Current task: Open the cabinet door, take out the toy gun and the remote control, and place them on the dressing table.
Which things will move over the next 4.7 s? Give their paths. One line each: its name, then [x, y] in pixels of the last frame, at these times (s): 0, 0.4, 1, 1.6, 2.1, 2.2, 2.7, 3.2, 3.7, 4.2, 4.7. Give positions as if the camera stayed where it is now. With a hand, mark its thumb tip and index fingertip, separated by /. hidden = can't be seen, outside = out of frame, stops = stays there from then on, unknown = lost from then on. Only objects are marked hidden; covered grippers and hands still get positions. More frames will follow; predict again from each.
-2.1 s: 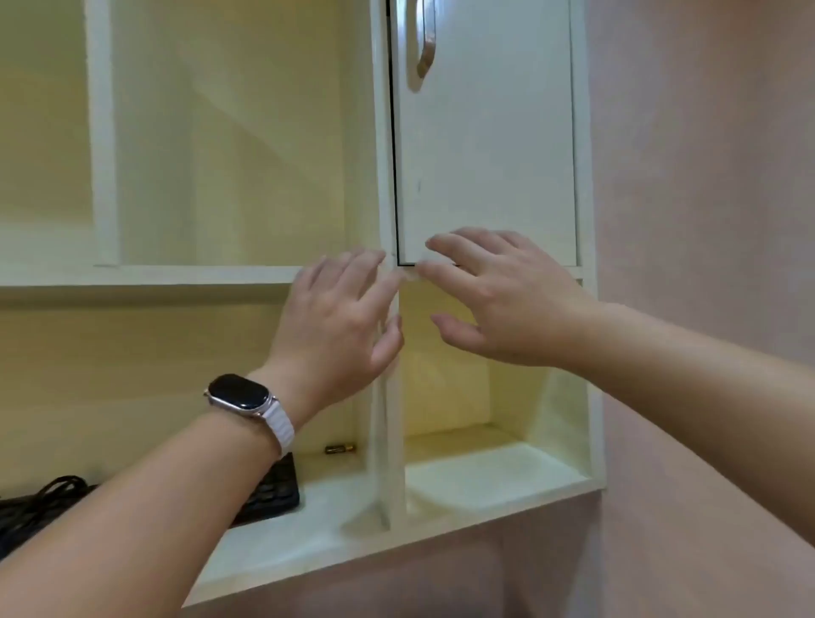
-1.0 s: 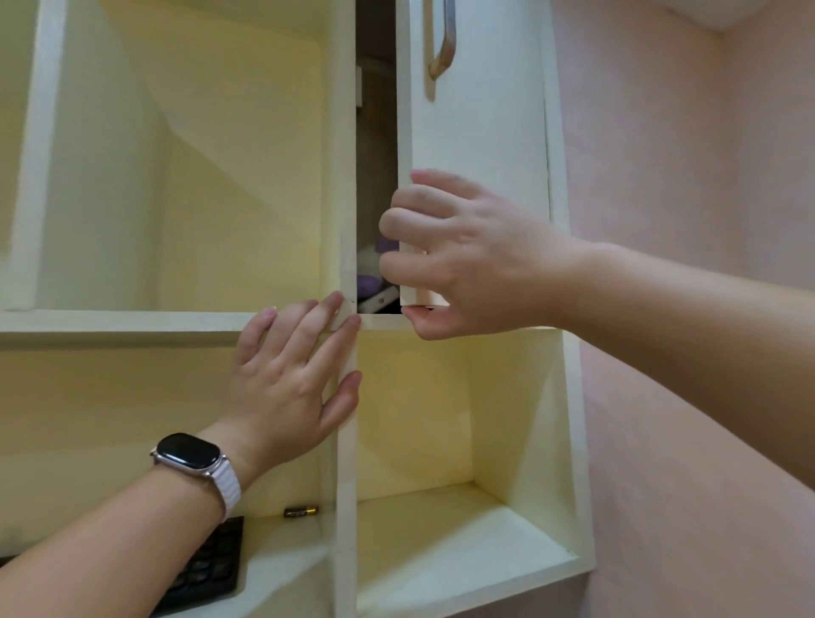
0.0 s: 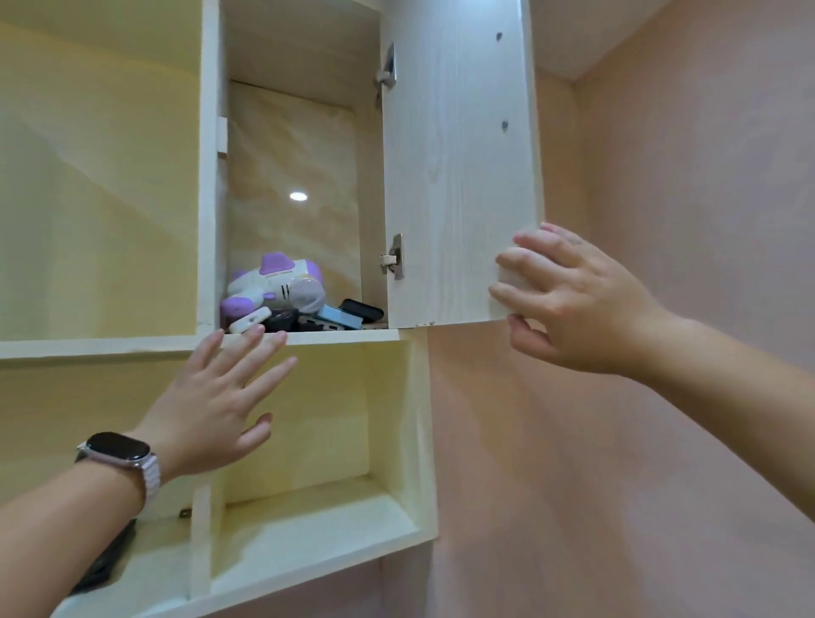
white cabinet door: [458, 159] [472, 198] stops
white and purple toy gun: [276, 285] [276, 285] [276, 285] [280, 275] [277, 251] [281, 236] [320, 249] [354, 311] [368, 331] [367, 339] [353, 360]
white and red remote control: [250, 320] [250, 320] [250, 320] [250, 320] [250, 320] [250, 320] [255, 318] [261, 315] [267, 313] [251, 303] [219, 344]
left hand: [265, 422]/[282, 365] [268, 413]/[280, 362] [254, 408]/[271, 356] [268, 325]/[254, 321] [248, 315]/[242, 308] [248, 317]/[242, 310] [248, 322]/[236, 326] [269, 309]/[255, 315] [275, 312]/[265, 314] [253, 307]/[238, 297] [223, 352]/[214, 345]
right hand: [512, 306]/[509, 286] [496, 331]/[503, 302] [319, 326]/[325, 299] [288, 286]/[314, 277] [291, 273]/[315, 262] [296, 268]/[323, 243] [326, 296]/[365, 288] [357, 353]/[388, 331] [390, 374]/[421, 340] [393, 384]/[420, 348] [379, 405]/[396, 374]

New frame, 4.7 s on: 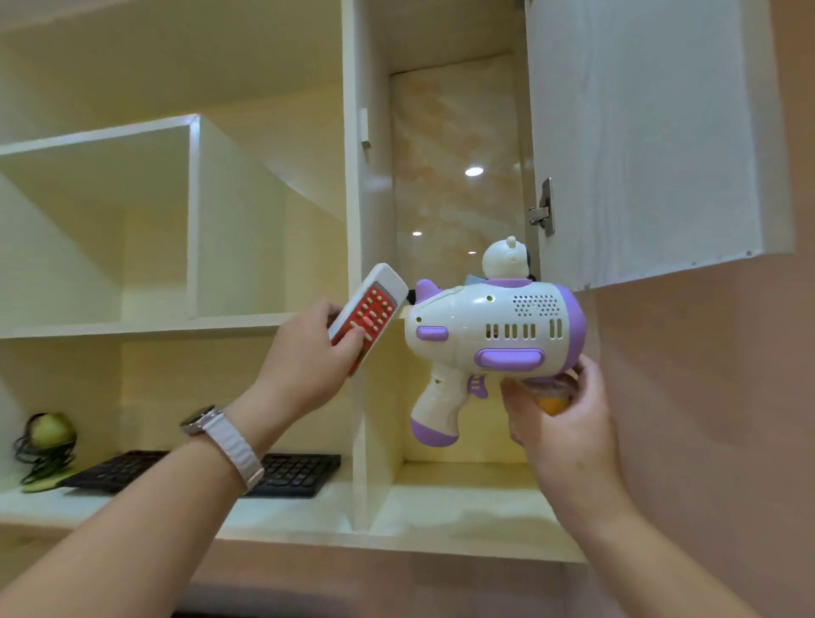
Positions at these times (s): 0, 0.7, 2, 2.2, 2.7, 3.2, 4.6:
white and purple toy gun: [497, 334] [467, 507] hidden hidden hidden hidden hidden
white and red remote control: [367, 317] [370, 507] hidden hidden hidden hidden hidden
left hand: [359, 323]/[353, 317] [356, 509]/[366, 502] unknown
right hand: [501, 385]/[533, 350] [475, 562]/[512, 538] unknown

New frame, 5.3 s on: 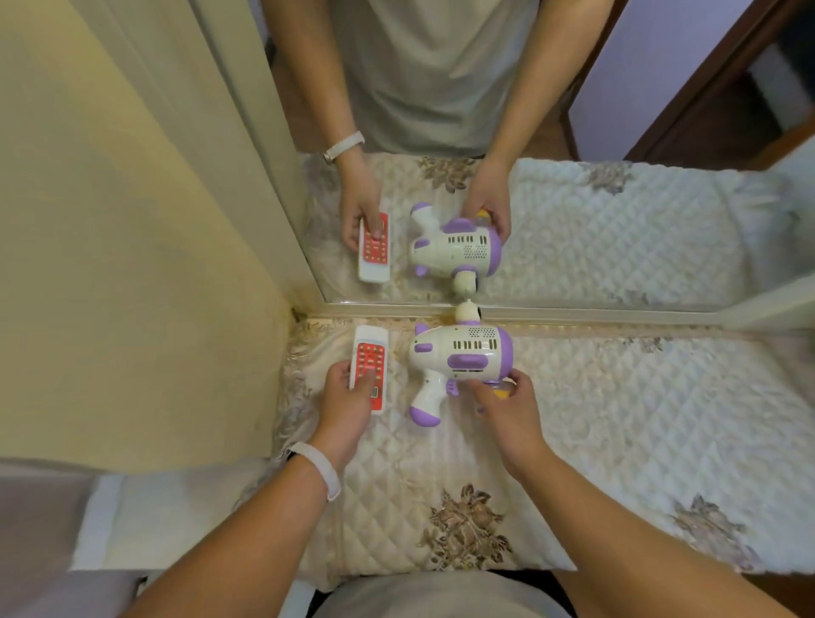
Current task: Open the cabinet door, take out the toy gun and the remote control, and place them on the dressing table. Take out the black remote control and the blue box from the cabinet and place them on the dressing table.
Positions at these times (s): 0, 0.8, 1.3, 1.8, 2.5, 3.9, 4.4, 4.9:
left hand: [369, 368]/[363, 364] [370, 385]/[370, 370] [398, 431]/[386, 395] [465, 518]/[434, 471] outside unknown
right hand: [467, 381]/[495, 368] [456, 387]/[484, 365] [494, 409]/[495, 382] [524, 471]/[503, 426] outside unknown

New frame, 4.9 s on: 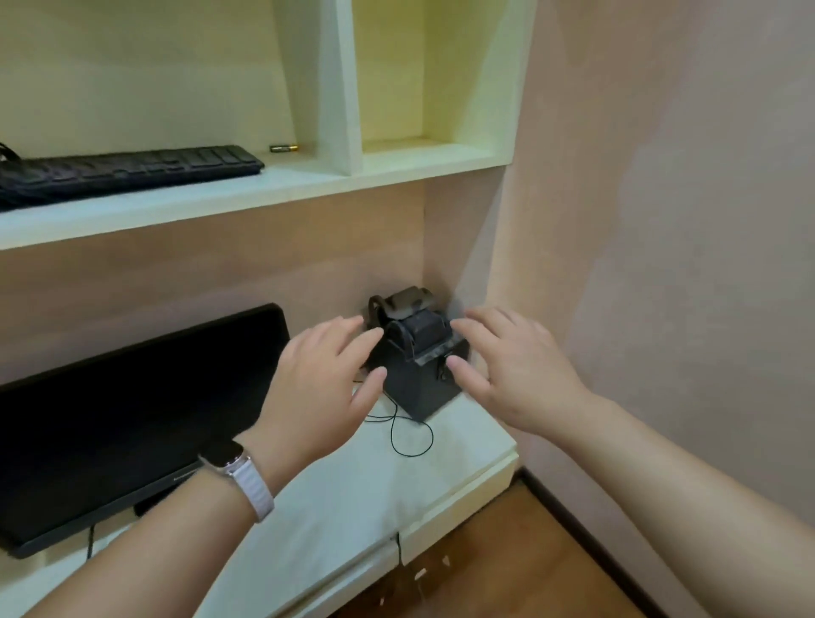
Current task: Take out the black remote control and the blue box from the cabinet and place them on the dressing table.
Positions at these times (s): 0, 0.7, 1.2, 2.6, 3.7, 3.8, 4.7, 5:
black remote control: hidden outside outside outside outside outside [429, 284] [495, 351]
light blue box: hidden outside outside outside outside outside [497, 262] [584, 353]
left hand: [376, 370]/[370, 336] [422, 101]/[414, 65] outside outside outside outside [426, 304]/[431, 301] [498, 381]/[493, 368]
right hand: [453, 359]/[459, 332] [477, 113]/[477, 96] outside outside outside [513, 4]/outside [488, 304]/[497, 283] [565, 402]/[579, 379]

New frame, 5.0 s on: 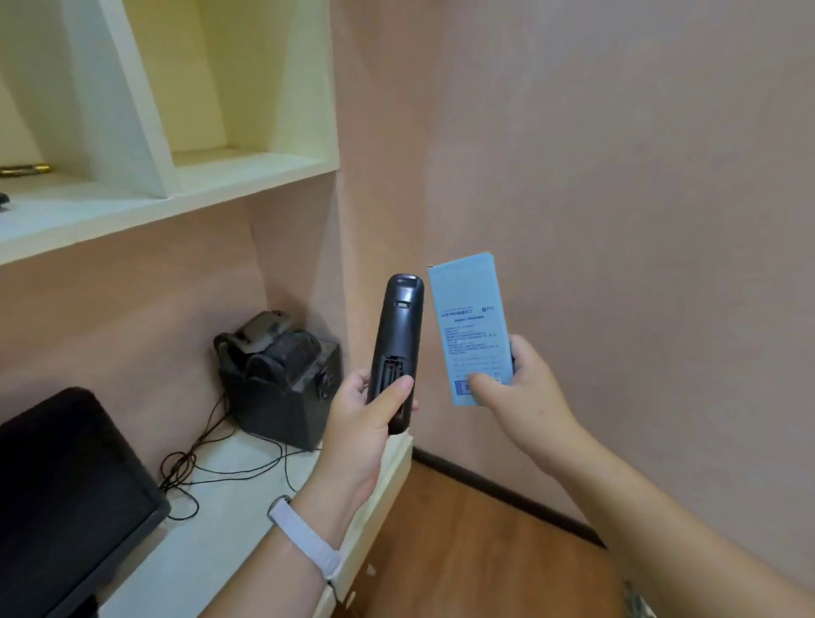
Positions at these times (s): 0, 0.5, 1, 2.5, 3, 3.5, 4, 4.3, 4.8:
black remote control: [396, 352] [779, 489] hidden hidden hidden hidden hidden hidden hidden
light blue box: [471, 329] outside hidden hidden hidden hidden hidden hidden hidden
left hand: [410, 379]/[399, 369] outside/[808, 533] unknown
right hand: [471, 375]/[476, 352] outside unknown

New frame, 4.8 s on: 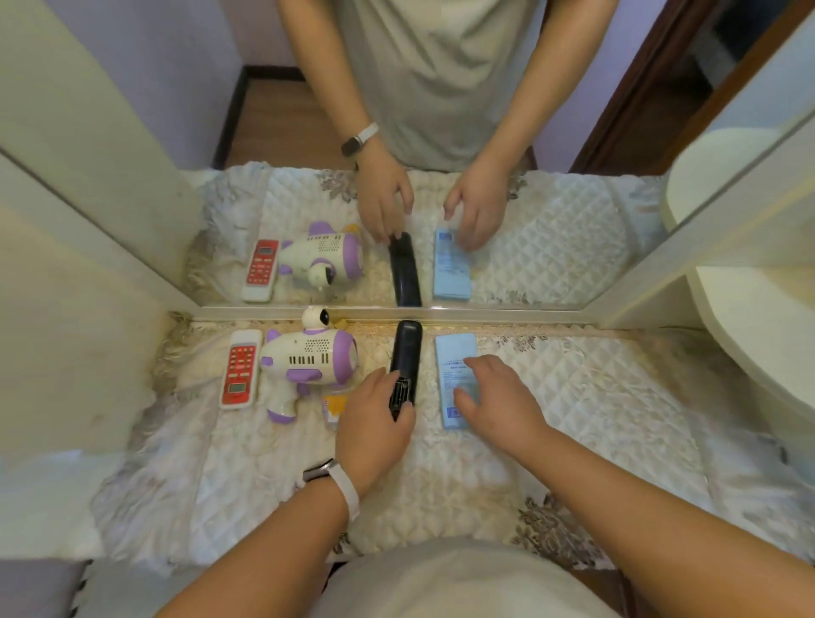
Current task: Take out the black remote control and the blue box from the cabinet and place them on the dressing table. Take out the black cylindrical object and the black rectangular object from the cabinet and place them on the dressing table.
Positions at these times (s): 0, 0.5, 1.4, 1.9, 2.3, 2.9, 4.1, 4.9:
left hand: [410, 402]/[404, 377] [397, 451]/[378, 412] outside unknown
right hand: [459, 387]/[467, 357] [457, 420]/[447, 383] outside unknown

